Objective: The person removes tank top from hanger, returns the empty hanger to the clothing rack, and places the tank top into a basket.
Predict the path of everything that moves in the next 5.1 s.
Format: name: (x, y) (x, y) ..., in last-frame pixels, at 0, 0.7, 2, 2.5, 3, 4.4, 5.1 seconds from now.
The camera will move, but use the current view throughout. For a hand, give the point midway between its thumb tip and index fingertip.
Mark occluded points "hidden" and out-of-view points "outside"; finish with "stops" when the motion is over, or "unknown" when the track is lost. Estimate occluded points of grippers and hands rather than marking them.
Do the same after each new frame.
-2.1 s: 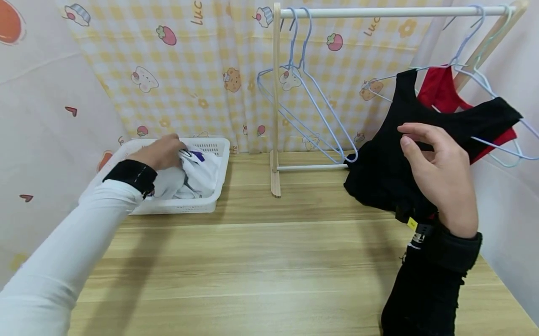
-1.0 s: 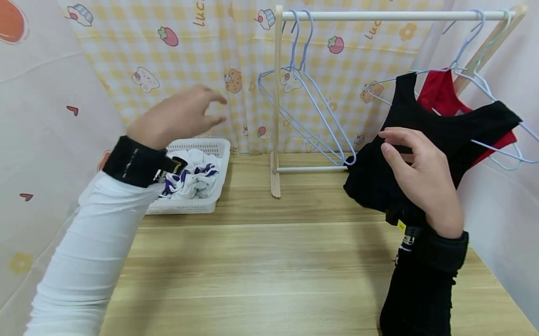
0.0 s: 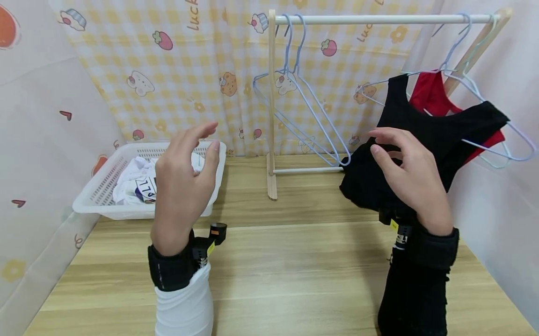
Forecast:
black tank top: (434, 145) (434, 145) (402, 138) (392, 175) (384, 192) (288, 220) (289, 200)
blue hanger: (449, 84) (449, 84) (448, 63) (408, 114) (369, 163) (243, 164) (217, 135)
left hand: (211, 132) (209, 136) (215, 141) (216, 141) (220, 143) (234, 158) (191, 148)
right hand: (371, 138) (516, 121) (496, 125) (500, 140) (466, 158) (320, 172) (378, 146)

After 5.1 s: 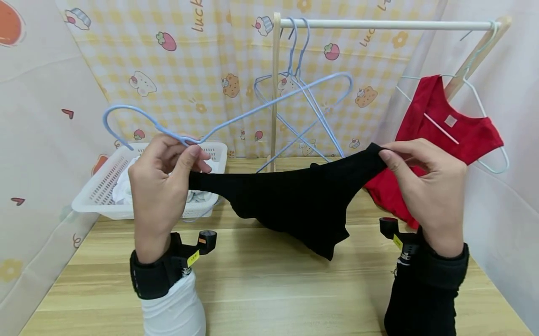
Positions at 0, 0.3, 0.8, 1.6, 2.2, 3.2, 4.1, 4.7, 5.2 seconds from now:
black tank top: (295, 201) (294, 207) (287, 234) (295, 234) stops
blue hanger: (221, 135) (231, 136) (241, 145) (246, 164) (259, 166) (455, 59) (359, 78) (320, 103) (314, 111)
left hand: (196, 148) (200, 148) (207, 150) (227, 156) (239, 158) (211, 144) (225, 146) (226, 147) (254, 160)
right hand: (381, 149) (360, 159) (304, 194) (392, 140) (356, 163) outside (394, 117) (359, 124) (383, 125)

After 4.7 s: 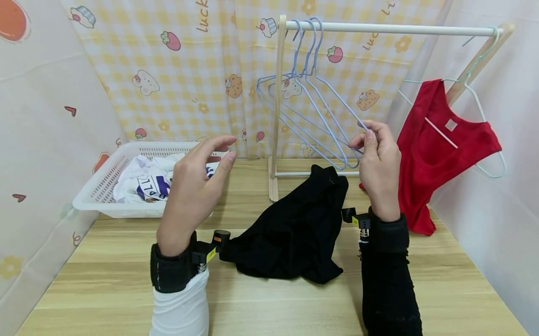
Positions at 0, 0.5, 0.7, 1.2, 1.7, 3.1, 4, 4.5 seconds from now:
black tank top: (296, 234) (296, 234) (296, 234) (313, 234) (315, 230) (267, 201) (181, 151) (179, 173)
left hand: (231, 146) (258, 160) (284, 183) (314, 238) (317, 231) (287, 186) (184, 123) (179, 154)
right hand: (363, 125) (387, 127) (398, 128) (400, 129) (397, 135) (401, 141) (399, 142) (395, 144)

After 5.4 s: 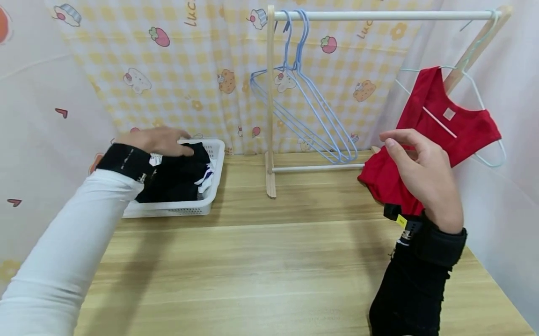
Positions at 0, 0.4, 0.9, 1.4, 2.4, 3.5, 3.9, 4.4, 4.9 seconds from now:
red tank top: (438, 138) (438, 138) (438, 138) (438, 138) (418, 151) (430, 161) (426, 190) (410, 199) (363, 196)
mint green hanger: (452, 99) (452, 99) (452, 99) (452, 99) (450, 99) (469, 97) (409, 145) (376, 172) (313, 176)
left hand: (188, 144) (194, 88) (211, 120) (217, 135) (215, 138) (215, 139) (214, 140) (218, 141) (254, 168)
right hand: (385, 138) (374, 139) (355, 142) (370, 135) (496, 127) outside (530, 150) (498, 163) (422, 163)

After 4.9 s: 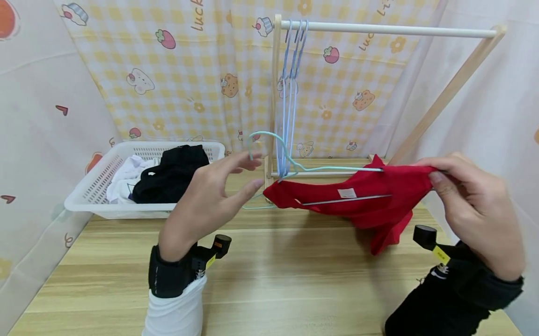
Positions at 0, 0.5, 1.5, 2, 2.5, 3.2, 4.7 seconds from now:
red tank top: (366, 201) (312, 207) (299, 211) (304, 208) (299, 230) stops
mint green hanger: (316, 180) (257, 168) (241, 165) (246, 153) (262, 153) (253, 181) (449, 95)
left hand: (258, 170) (244, 166) (208, 163) (208, 156) (217, 154) (233, 169) (194, 145)
right hand: (422, 171) (360, 162) (364, 153) (380, 147) (319, 177) (378, 152) outside

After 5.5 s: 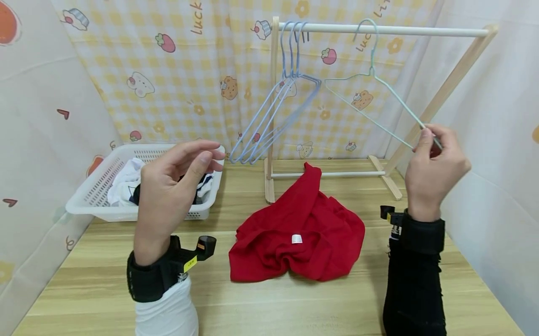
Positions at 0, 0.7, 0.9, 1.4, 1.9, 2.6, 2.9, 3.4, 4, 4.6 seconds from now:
mint green hanger: (377, 101) (377, 95) (381, 93) (392, 94) (359, 101) (342, 109) (330, 113) stops
left hand: (211, 151) (213, 152) (213, 152) (215, 152) (217, 152) (219, 153) (219, 154) (225, 153) (270, 182) (322, 228)
right hand: (425, 125) (426, 123) (432, 124) (444, 123) (400, 124) (370, 134) (376, 139) (367, 145) (328, 169) (338, 167)

